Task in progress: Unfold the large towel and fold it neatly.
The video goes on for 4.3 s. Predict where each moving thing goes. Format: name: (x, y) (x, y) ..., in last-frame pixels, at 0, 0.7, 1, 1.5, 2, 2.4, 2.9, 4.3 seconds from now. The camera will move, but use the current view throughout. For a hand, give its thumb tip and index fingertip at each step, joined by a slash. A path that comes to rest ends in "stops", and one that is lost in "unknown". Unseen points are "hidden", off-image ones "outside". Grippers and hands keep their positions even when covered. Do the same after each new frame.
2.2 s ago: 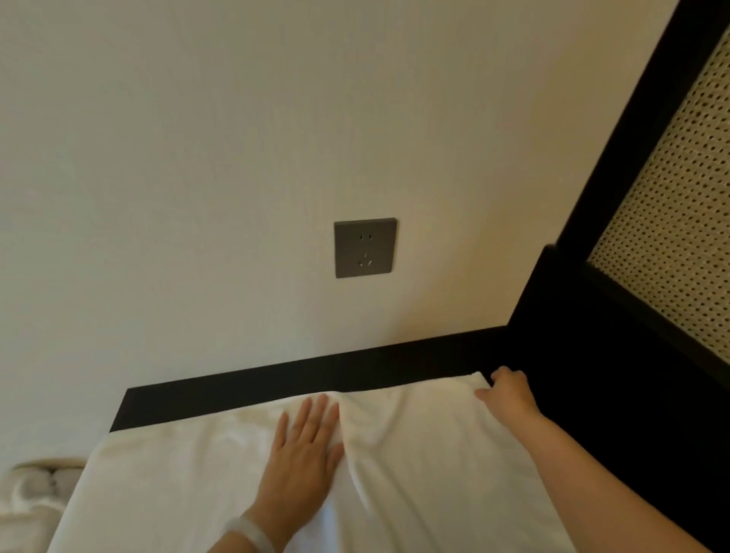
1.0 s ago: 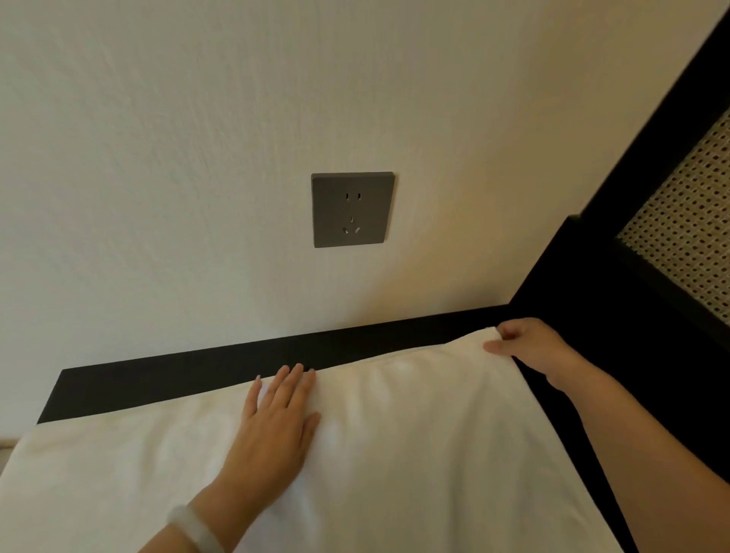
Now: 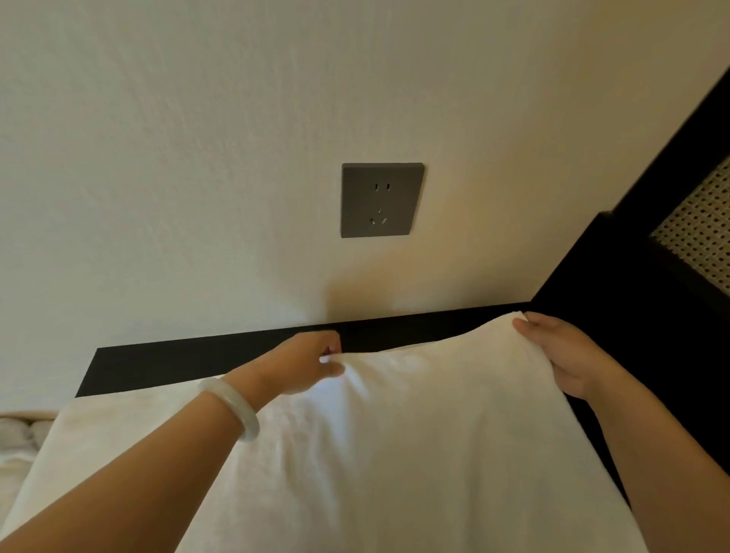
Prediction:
large white towel: (348, 479) (342, 475) (342, 475) (348, 482) (350, 462) (349, 454) (341, 461) (311, 486)
left hand: (344, 366)/(337, 361) (319, 368)/(305, 367) (327, 357)/(312, 363) (321, 348)/(307, 364) (387, 344)/(367, 338) (382, 318)/(372, 311) (356, 332)/(348, 326) (208, 346)/(176, 357)
right hand: (512, 320)/(498, 323) (480, 358)/(488, 349) (489, 325)/(498, 325) (490, 322)/(499, 324) (487, 314)/(493, 318) (490, 306)/(503, 309) (367, 364)/(379, 330) (359, 351)/(388, 319)

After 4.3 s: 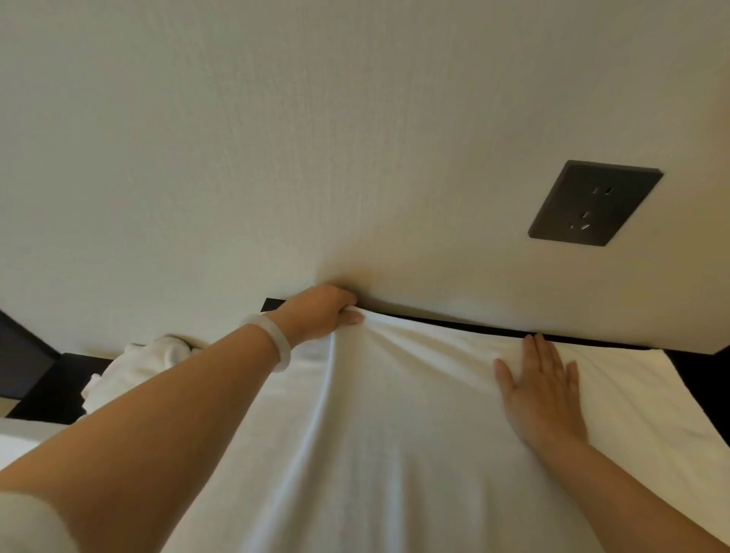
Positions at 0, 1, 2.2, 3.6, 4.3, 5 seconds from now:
large white towel: (439, 479) (435, 472) (444, 494) (516, 546) outside (464, 526)
left hand: (359, 319)/(336, 321) (267, 308)/(248, 313) (402, 401)/(394, 363) (539, 537)/(502, 485) (455, 540)/(431, 446) (372, 406)/(354, 357)
right hand: (501, 360)/(535, 335) (437, 368)/(455, 338) (488, 383)/(499, 345) outside (655, 544)/(672, 488) (595, 433)/(619, 403)

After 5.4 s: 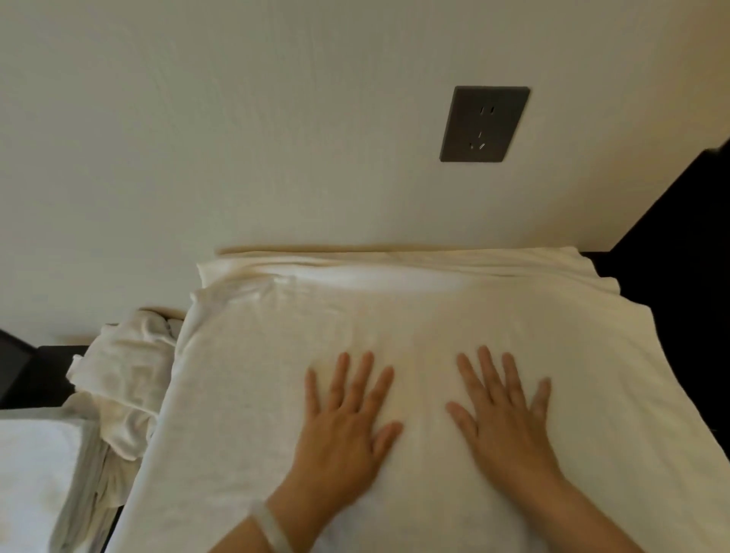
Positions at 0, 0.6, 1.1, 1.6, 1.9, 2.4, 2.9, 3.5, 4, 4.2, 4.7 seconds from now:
large white towel: (416, 405) (414, 400) (413, 403) (414, 416) (421, 420) (400, 436) (363, 447) (394, 456) (425, 437) (418, 441) (430, 439)
left hand: (395, 422)/(386, 376) (323, 427)/(304, 394) (339, 322)/(320, 289) (347, 404)/(328, 367) (312, 455)/(304, 404) (201, 508)/(186, 449) (129, 515)/(155, 515) (247, 460)/(236, 418) (393, 481)/(363, 417) (524, 485)/(500, 415) (512, 482)/(491, 418)
right hand: (459, 399)/(469, 352) (512, 421)/(533, 375) (478, 318)/(500, 291) (471, 378)/(498, 351) (436, 432)/(450, 388) (310, 505)/(330, 440) (216, 536)/(231, 456) (246, 495)/(260, 432) (534, 501)/(556, 443) (553, 476)/(568, 422) (662, 516)/(680, 459)

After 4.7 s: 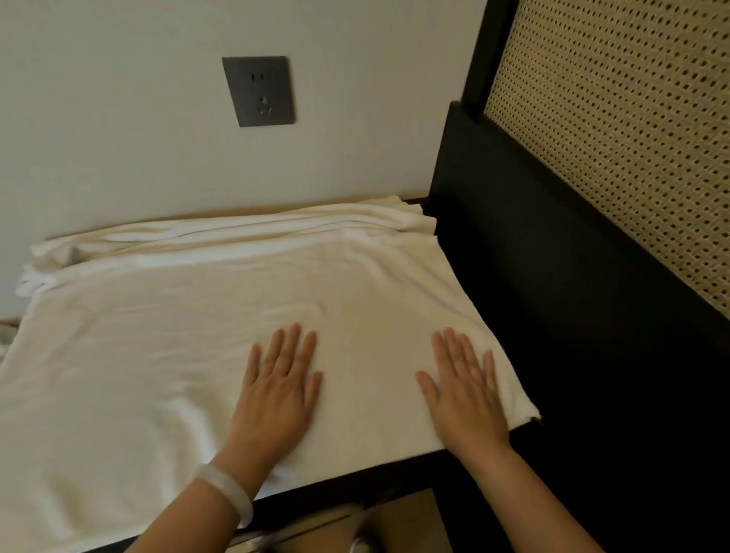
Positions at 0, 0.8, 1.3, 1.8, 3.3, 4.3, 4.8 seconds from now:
large white towel: (245, 353) (264, 349) (252, 334) (258, 287) (266, 326) (278, 282) (277, 302)
left hand: (315, 371)/(309, 331) (308, 481)/(307, 451) (264, 408)/(277, 398) (241, 248)/(231, 263) (166, 285)/(136, 304) (193, 222)/(178, 234) (251, 242)/(239, 245)
right hand: (425, 368)/(444, 329) (360, 443)/(358, 439) (449, 391)/(421, 389) (408, 245)/(407, 238) (452, 227)/(442, 229) (430, 188)/(420, 197) (402, 217)/(401, 221)

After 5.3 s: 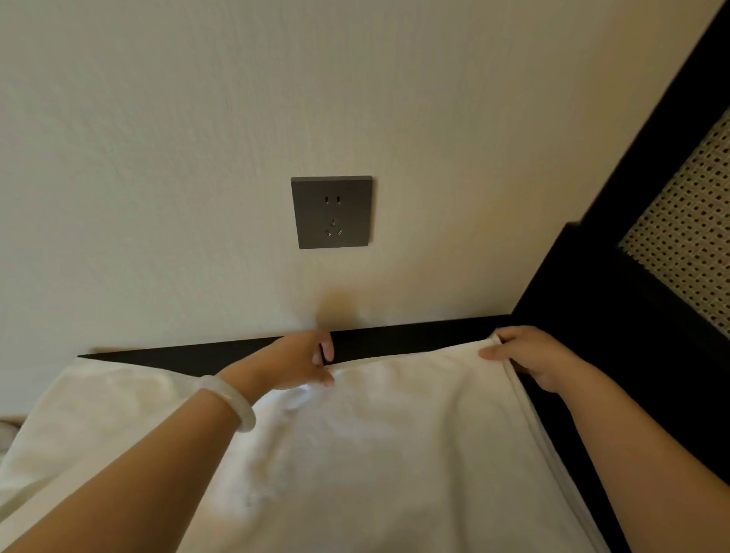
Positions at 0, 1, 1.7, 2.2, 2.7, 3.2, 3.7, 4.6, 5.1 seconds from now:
large white towel: (319, 468) (349, 448) (329, 448) (330, 447) (236, 465) outside (335, 459) (304, 462) (298, 524)
left hand: (333, 381)/(331, 363) (438, 359)/(429, 351) (285, 370)/(240, 377) (246, 335)/(221, 348) (2, 183)/outside unknown
right hand: (476, 357)/(479, 353) (534, 308)/(527, 297) (606, 315)/(588, 305) (557, 312)/(559, 287) outside outside (503, 369)/(504, 357) (407, 387)/(423, 347) (487, 515)/(508, 456)

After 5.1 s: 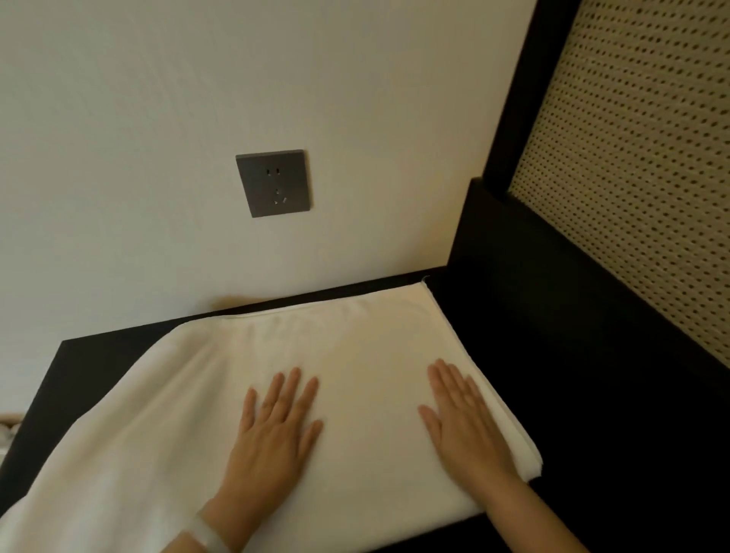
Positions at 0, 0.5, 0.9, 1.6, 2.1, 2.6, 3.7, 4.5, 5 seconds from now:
large white towel: (274, 428) (330, 461) (322, 455) (286, 477) (339, 461) (231, 462) (161, 444) (146, 455) (150, 446)
left hand: (316, 422)/(314, 372) (331, 487)/(320, 452) (205, 507)/(212, 455) (234, 498)/(242, 426) (179, 491)/(173, 441) (9, 490)/(2, 491) outside outside outside
right hand: (423, 404)/(437, 360) (433, 399)/(446, 359) (352, 431)/(359, 386) (204, 386)/(192, 370) (249, 443)/(255, 410) (159, 389)/(162, 364) (102, 344)/(96, 343) (85, 369)/(86, 355) (126, 416)/(104, 415)

